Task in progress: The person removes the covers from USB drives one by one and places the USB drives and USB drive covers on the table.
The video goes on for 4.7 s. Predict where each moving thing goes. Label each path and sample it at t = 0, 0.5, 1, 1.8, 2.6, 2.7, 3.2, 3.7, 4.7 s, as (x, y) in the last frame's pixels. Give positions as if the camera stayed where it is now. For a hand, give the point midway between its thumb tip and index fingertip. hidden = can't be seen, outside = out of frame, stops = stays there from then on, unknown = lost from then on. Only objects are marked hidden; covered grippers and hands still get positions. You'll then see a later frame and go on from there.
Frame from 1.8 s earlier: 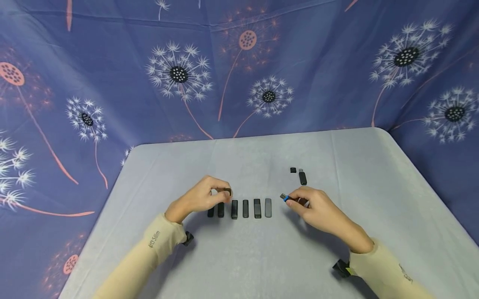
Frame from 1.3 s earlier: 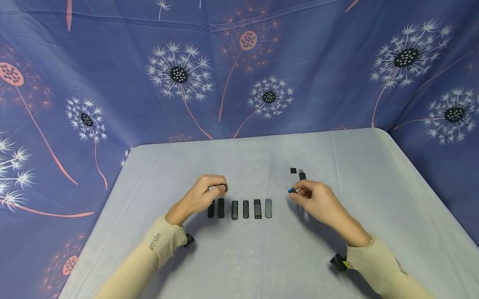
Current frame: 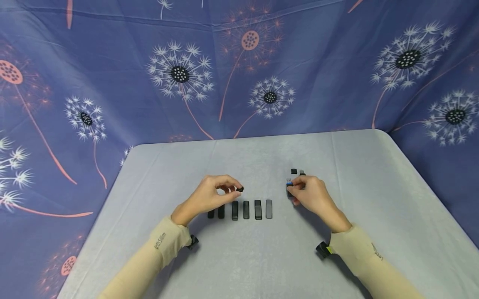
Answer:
black USB cap: (240, 189) (248, 187) (259, 184) hidden hidden hidden (284, 174) stops
left hand: (245, 193) (254, 190) (267, 187) (279, 177) (289, 174) stops

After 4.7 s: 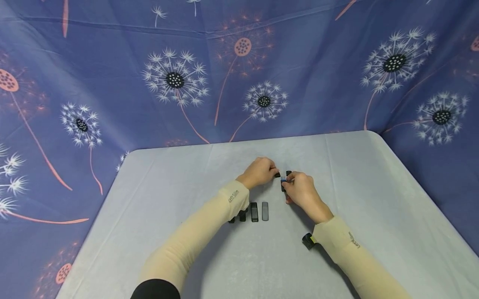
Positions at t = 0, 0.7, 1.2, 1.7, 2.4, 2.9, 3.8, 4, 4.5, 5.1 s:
left hand: (284, 174) (282, 175) (281, 175) (278, 170) (261, 190) (257, 213) (250, 220) (245, 217) (240, 213) (248, 220)
right hand: (290, 183) (288, 185) (288, 185) (293, 193) (299, 210) (293, 225) (280, 222) (278, 220) (273, 219) (268, 215)

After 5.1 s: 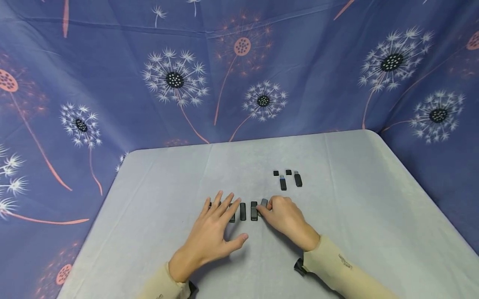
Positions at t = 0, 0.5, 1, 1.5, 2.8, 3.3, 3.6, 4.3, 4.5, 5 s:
gray USB drive: (263, 206) (266, 208) (274, 212) (272, 208) (258, 206) (254, 204) (253, 204) (258, 205) stops
gray USB cap: (265, 201) (263, 203) (270, 207) (267, 203) (252, 201) (246, 200) (245, 200) (250, 202) stops
left hand: (249, 219) (260, 209) (269, 208) (273, 204) (251, 200) (253, 200) (254, 202) (257, 205) stops
right hand: (268, 214) (276, 217) (282, 219) (278, 214) (264, 213) (258, 211) (257, 210) (259, 211) stops

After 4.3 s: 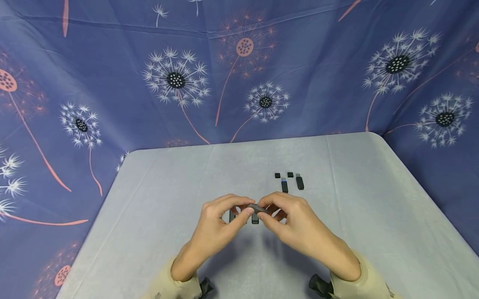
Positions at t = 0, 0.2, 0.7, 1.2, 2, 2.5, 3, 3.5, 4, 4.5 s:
gray USB drive: (259, 209) (260, 209) (260, 210) (259, 213) (260, 216) (261, 217) (261, 217) (261, 217) (260, 224) (260, 230)
gray USB cap: (251, 207) (251, 207) (251, 209) (251, 211) (252, 214) (254, 214) (253, 213) (253, 214) (253, 221) (253, 224)
left hand: (258, 209) (259, 210) (260, 212) (259, 214) (259, 217) (262, 218) (259, 218) (261, 219) (260, 229) (259, 234)
right hand: (260, 215) (259, 216) (260, 218) (261, 220) (263, 224) (263, 225) (262, 225) (265, 226) (263, 232) (265, 237)

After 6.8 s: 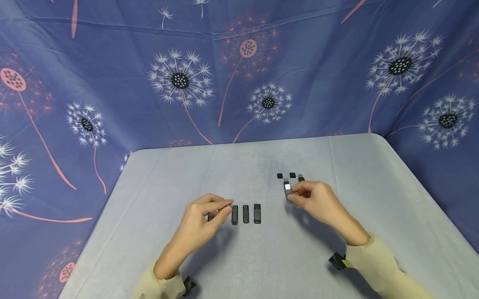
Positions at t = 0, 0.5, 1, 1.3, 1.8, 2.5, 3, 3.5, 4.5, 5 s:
gray USB drive: (288, 192) (281, 189) (274, 189) stops
gray USB cap: hidden hidden (235, 199) (241, 194) (247, 183) (260, 179) (264, 179) (264, 177) hidden hidden
left hand: (237, 207) (240, 208) (242, 200) (246, 196) (254, 185) (267, 179) (271, 177) stops
right hand: (295, 197) (288, 191) (280, 189) (279, 189) (279, 187) (279, 189) stops

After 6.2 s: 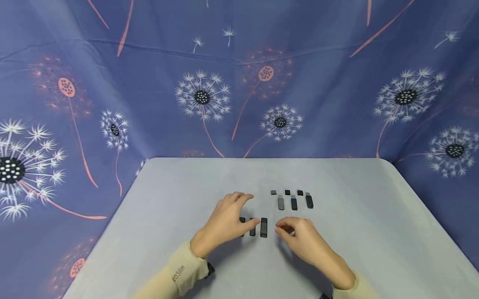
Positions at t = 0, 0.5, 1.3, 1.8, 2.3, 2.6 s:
left hand: (263, 210) (258, 224) (252, 231) (253, 224) (262, 215) (268, 214)
right hand: (282, 232) (290, 242) (296, 250) (291, 249) (282, 241) (277, 238)

